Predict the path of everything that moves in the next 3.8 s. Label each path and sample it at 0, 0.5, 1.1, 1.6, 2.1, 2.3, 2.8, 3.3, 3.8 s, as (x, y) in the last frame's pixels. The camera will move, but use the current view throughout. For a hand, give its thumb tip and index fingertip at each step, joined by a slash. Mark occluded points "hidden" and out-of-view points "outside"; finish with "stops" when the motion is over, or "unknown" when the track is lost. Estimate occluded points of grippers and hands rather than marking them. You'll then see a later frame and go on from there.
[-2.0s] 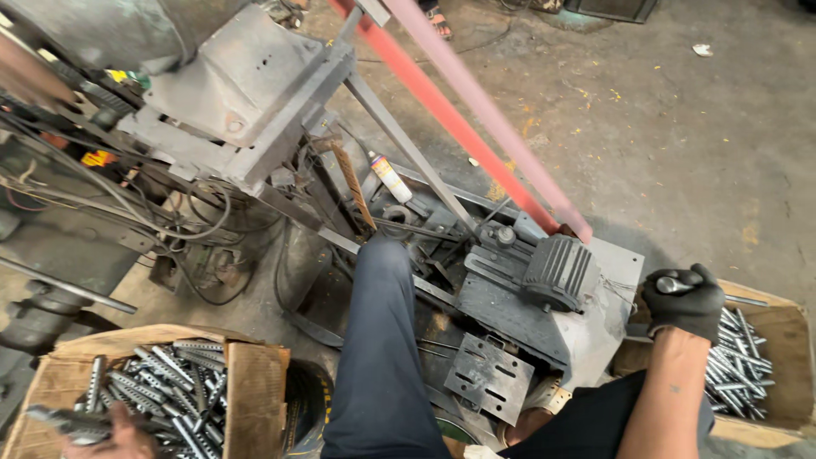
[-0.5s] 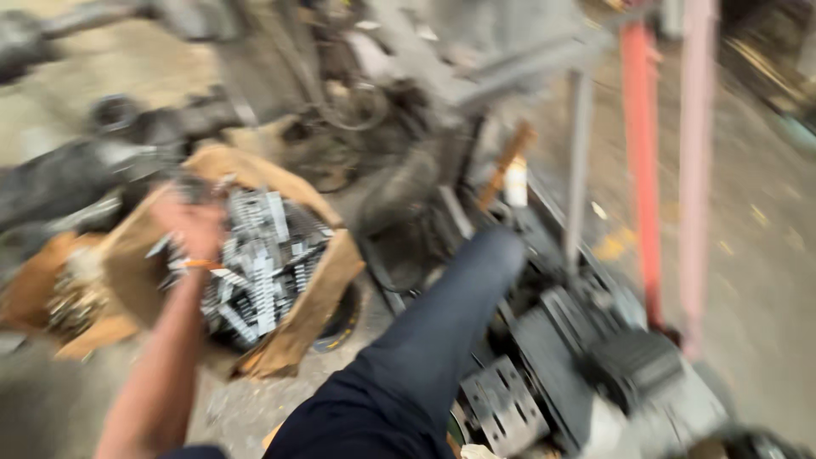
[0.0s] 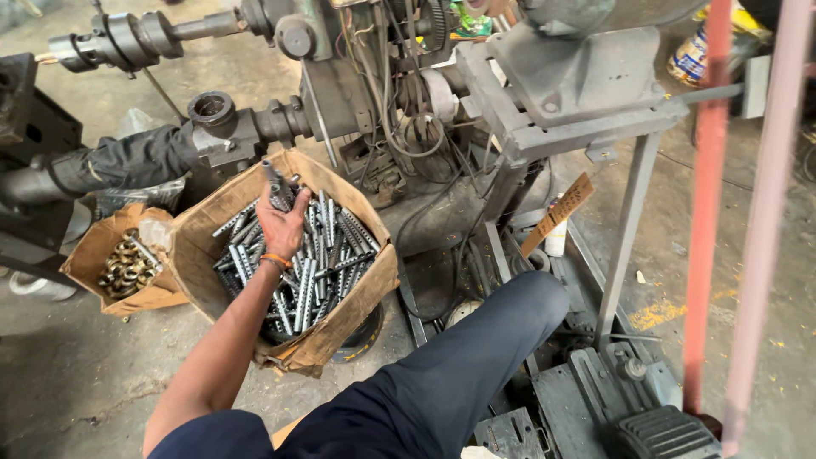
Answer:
steel rod tool with thick handle: hidden hidden outside outside (620, 447) (637, 447) (694, 452) (683, 412) (668, 399)
bunch of perforated metal tubes: (279, 186) (278, 207) (271, 208) (366, 200) (655, 289) (665, 302) (660, 380) (598, 389) (589, 409)
perforated metal tube: hidden hidden hidden hidden hidden hidden (745, 412) (713, 395) (699, 382)
left hand: (311, 196)/(300, 189) (302, 206)/(283, 196) (291, 211)/(275, 196) (379, 183)/(381, 185) (688, 263)/(689, 277) (701, 282)/(701, 292) (691, 409)/(675, 408) (635, 399)/(615, 400) (622, 393)/(605, 413)

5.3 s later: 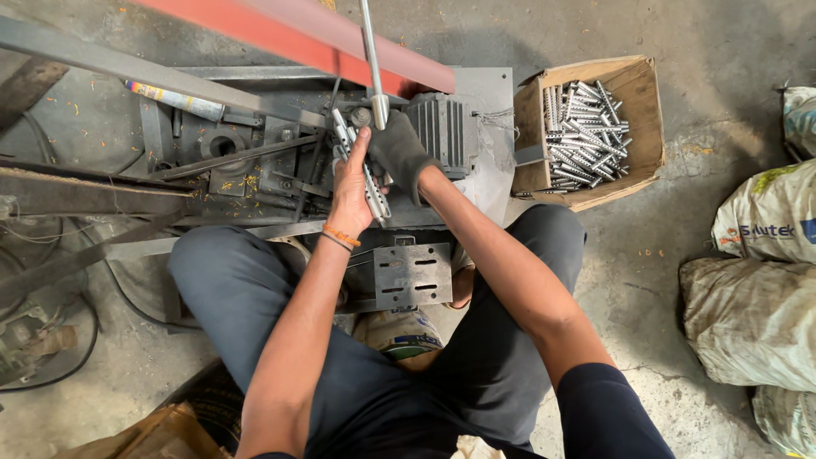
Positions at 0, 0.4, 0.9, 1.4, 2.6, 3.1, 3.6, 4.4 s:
steel rod tool with thick handle: (376, 80) (373, 69) (370, 57) (374, 52) (356, 53) (383, 105) (390, 115) (420, 152)
bunch of perforated metal tubes: (361, 166) (355, 156) (353, 153) (348, 151) (341, 157) (368, 201) (377, 203) (279, 136)
perforated metal tube: (369, 38) (369, 32) (365, 21) (372, 18) (348, 14) (373, 52) (368, 64) (257, 106)
left hand: (365, 131)/(371, 147) (358, 120)/(363, 144) (364, 121)/(361, 127) (369, 126)/(353, 106) (359, 133)/(343, 113) (382, 177)/(371, 159) (400, 190)/(390, 178) (290, 127)/(269, 105)
right hand: (358, 129)/(361, 137) (355, 113)/(360, 118) (353, 92)/(350, 101) (352, 81)/(342, 98) (340, 101)/(340, 116) (365, 149)/(362, 154) (385, 173)/(378, 169) (473, 184)/(484, 172)

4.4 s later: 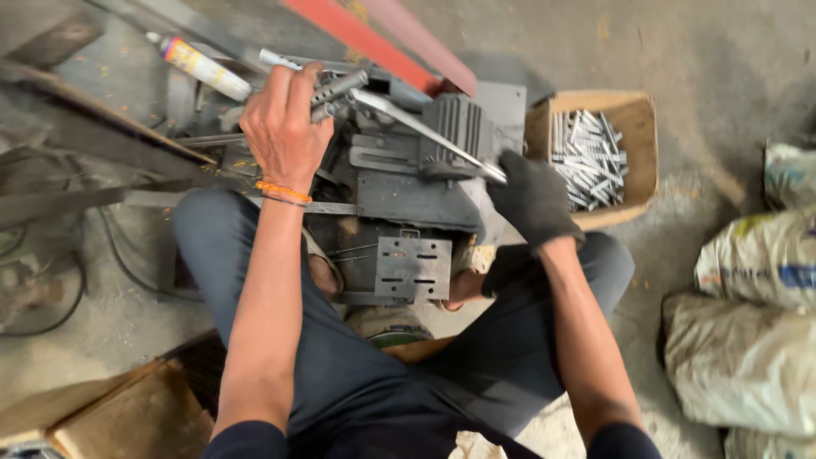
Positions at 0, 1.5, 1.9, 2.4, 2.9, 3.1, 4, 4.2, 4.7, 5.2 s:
steel rod tool with thick handle: (440, 142) (428, 112) (423, 111) (412, 69) (404, 49) (391, 48) (538, 149) (446, 189) (430, 182) (429, 134)
bunch of perforated metal tubes: (319, 99) (366, 155) (370, 155) (364, 157) (361, 158) (362, 159) (365, 126) (336, 89) (316, 91) (371, 113)
perforated metal tube: (303, 68) (425, 73) (421, 73) (410, 30) (405, 17) (387, 12) hidden hidden hidden hidden
left hand: (328, 95)/(317, 67) (388, 124)/(384, 134) (388, 123)/(381, 139) (381, 123)/(376, 138) (378, 125)/(375, 139) (372, 123)/(373, 143) (335, 76)/(348, 76) (310, 46)/(326, 48) (290, 46)/(306, 50) (392, 88)/(398, 90)
right hand: (487, 177)/(497, 167) (412, 148)/(418, 156) (406, 146)/(412, 153) (393, 107)/(398, 120) (380, 83)/(385, 92) (371, 85)/(377, 94) (501, 183)/(502, 189) (445, 239)/(452, 233) (448, 245)/(457, 236) (415, 181)/(420, 178)

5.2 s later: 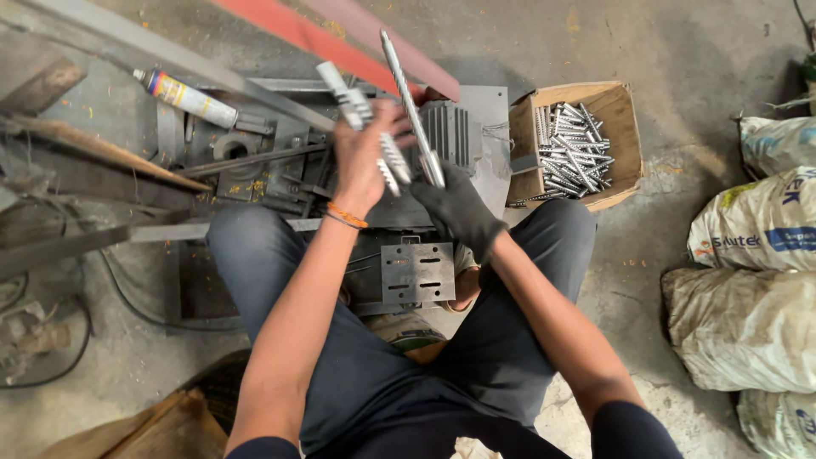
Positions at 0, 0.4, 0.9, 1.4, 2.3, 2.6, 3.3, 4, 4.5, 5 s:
steel rod tool with thick handle: (422, 142) (412, 117) (406, 114) (410, 116) (403, 90) (401, 82) (390, 67) (396, 58) (391, 59) (384, 58)
bunch of perforated metal tubes: (366, 128) (359, 160) (384, 188) (393, 190) (384, 165) (381, 158) (375, 150) (368, 153) stops
perforated metal tube: (403, 89) (405, 79) (399, 77) (404, 81) (398, 56) (397, 46) (387, 31) (396, 27) (391, 27) (382, 24)
left hand: (384, 102)/(389, 103) (379, 130)/(372, 143) (392, 149)/(393, 177) (394, 148)/(403, 174) (387, 125)/(389, 155) (386, 117)/(388, 147) (383, 113)/(380, 140) (377, 116)/(381, 122) (375, 116)/(380, 134) (369, 113)/(375, 136)
right hand: (414, 188)/(417, 184) (403, 152)/(406, 149) (394, 148)/(403, 151) (396, 149)/(403, 154) (384, 126)/(395, 140) (382, 118)/(389, 120) (377, 105)/(379, 112) (372, 88)/(374, 106) (365, 97)/(372, 106) (362, 100)/(369, 106)

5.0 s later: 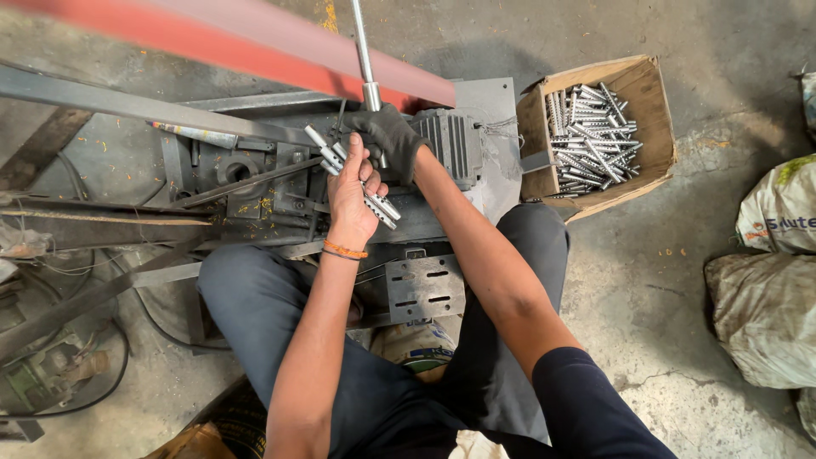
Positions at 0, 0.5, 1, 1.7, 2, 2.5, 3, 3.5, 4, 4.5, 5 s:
steel rod tool with thick handle: (366, 73) (393, 105) (403, 130) (408, 185) (467, 212) (427, 213) (403, 143) (398, 138) (391, 126) (382, 95) (365, 74)
bunch of perforated metal tubes: (352, 176) (353, 171) (348, 162) (315, 178) (270, 179) (311, 168) (384, 203) (392, 221) (382, 210) (372, 182) (360, 168)
perforated metal tube: (360, 37) (380, 68) (385, 90) (297, 130) (273, 142) (328, 132) (383, 103) (387, 100) (382, 89) (371, 56) (356, 41)
left hand: (352, 137)/(363, 158) (354, 132)/(366, 155) (370, 136)/(367, 141) (305, 155)/(304, 126) (274, 141)/(283, 147) (344, 152)/(353, 159) (406, 173)/(402, 187) (389, 180)/(398, 206) (383, 169)/(389, 197) (371, 141)/(378, 171) (361, 128)/(365, 155)
right hand: (348, 119)/(356, 125) (385, 147)/(392, 147) (402, 172)/(413, 176) (438, 222)/(449, 207) (477, 266)/(488, 264) (444, 271)/(456, 267) (393, 185)/(399, 191) (386, 181)/(394, 189) (380, 174)/(388, 187) (370, 140)/(377, 152) (351, 120)/(359, 128)

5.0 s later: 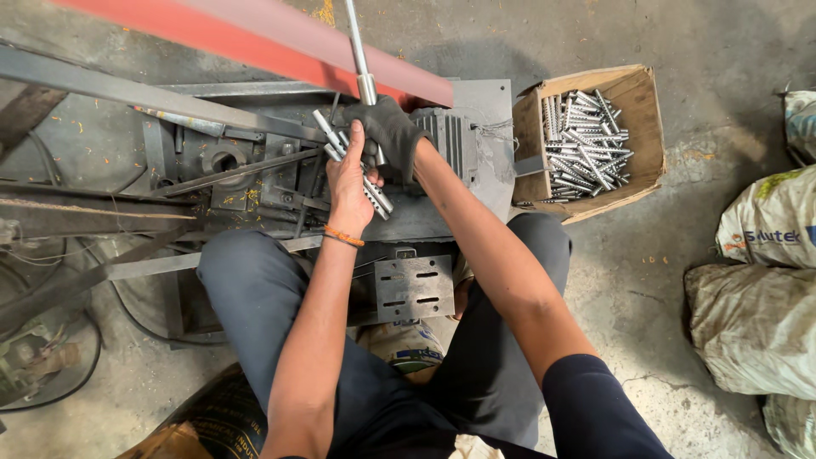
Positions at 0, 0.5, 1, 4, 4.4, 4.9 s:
steel rod tool with thick handle: (362, 68) (362, 64) (363, 62) (349, 206) (388, 205) (399, 192)
bunch of perforated metal tubes: (353, 164) (342, 163) (340, 162) (290, 183) (255, 138) (282, 142)
left hand: (356, 124)/(359, 151) (359, 127)/(353, 134) (356, 127)/(350, 128) (282, 139)/(286, 124) (216, 108)/(249, 93) (293, 122)/(311, 112)
right hand: (346, 114)/(353, 123) (346, 117)/(343, 125) (341, 126)/(339, 126) (386, 268)/(387, 221) (408, 262)/(413, 243) (412, 247)/(425, 240)

